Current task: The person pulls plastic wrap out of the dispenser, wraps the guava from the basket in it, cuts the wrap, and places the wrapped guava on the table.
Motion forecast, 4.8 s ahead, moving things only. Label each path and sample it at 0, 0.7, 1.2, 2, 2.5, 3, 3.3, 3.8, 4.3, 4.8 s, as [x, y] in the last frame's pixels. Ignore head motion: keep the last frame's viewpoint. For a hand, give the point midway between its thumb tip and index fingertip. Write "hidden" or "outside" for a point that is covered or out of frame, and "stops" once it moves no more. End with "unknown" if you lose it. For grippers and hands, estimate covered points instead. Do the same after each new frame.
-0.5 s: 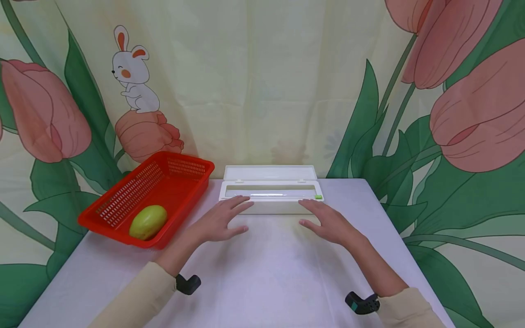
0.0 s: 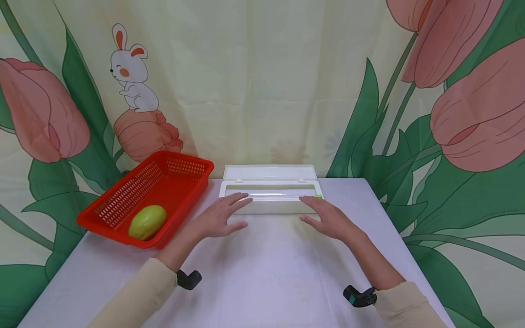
right hand: [303, 210] [303, 206] [305, 202] [307, 198] [305, 198] [305, 198] [306, 196] stops

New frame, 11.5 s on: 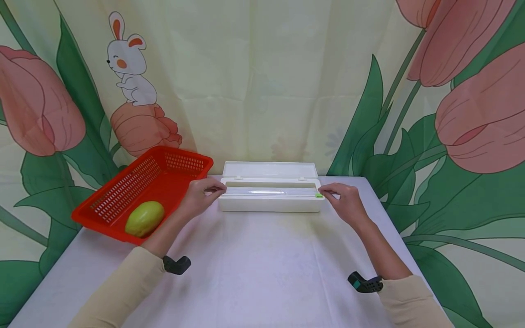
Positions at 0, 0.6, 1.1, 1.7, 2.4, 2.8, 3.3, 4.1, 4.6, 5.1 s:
right hand: [324, 193] [326, 193] [327, 194] [329, 194] [331, 194] [332, 195] [334, 196] [336, 197] stops

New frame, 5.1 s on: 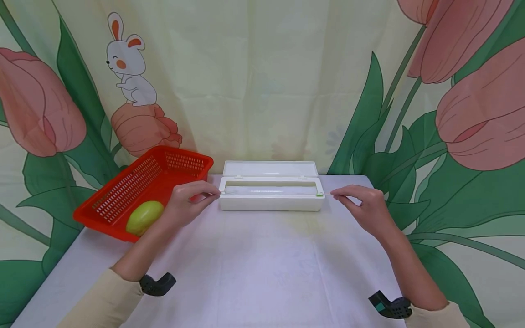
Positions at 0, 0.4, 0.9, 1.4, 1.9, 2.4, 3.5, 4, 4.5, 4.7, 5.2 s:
left hand: [220, 196] [220, 196] [218, 196] [215, 195] [213, 196] [211, 197] [206, 198] [203, 200] [200, 201] [199, 203] [193, 206]
right hand: [338, 197] [340, 198] [342, 198] [343, 200] [346, 201] [347, 200] [355, 204] [358, 206] [363, 211] [365, 212] [372, 218]

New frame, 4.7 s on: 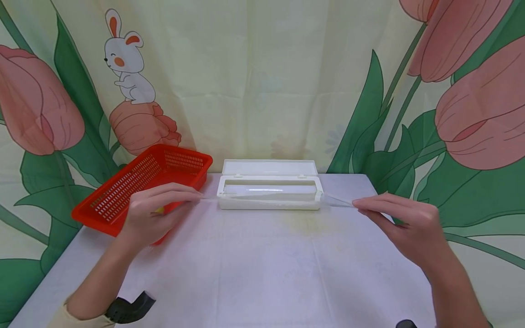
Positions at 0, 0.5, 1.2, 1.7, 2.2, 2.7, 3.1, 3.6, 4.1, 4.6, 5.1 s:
clear plastic wrap: [274, 197] hidden hidden hidden hidden hidden [268, 197] [266, 207] [267, 214] [268, 217] [267, 219]
left hand: [198, 202] [193, 205] [187, 214] [186, 217] [188, 214] [196, 213] [204, 215] [210, 219] [214, 224] [217, 227] [217, 234]
right hand: [365, 212] [372, 217] [380, 224] [381, 229] [375, 224] [368, 220] [360, 221] [350, 224] [343, 228] [339, 230] [337, 238]

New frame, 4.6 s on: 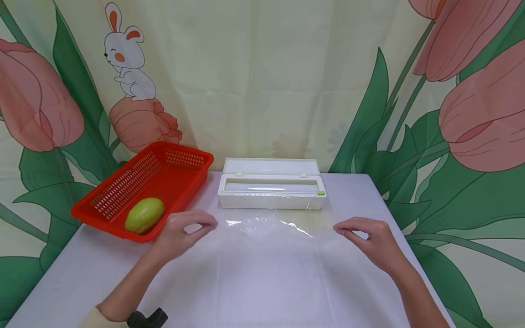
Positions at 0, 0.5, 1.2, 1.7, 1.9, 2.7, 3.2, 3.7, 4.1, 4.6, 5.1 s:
clear plastic wrap: [273, 220] [272, 223] [267, 252] [267, 252] [267, 252] [267, 252] [267, 252] [267, 252] [267, 252] [267, 252] [270, 250]
left hand: [218, 228] [218, 234] [218, 244] [220, 249] [221, 244] [230, 233] [235, 228] [237, 225] [238, 223] stops
right hand: [342, 232] [340, 239] [339, 267] [337, 257] [332, 247] [312, 234] [307, 230] [304, 226] [305, 223] [306, 223] [311, 215]

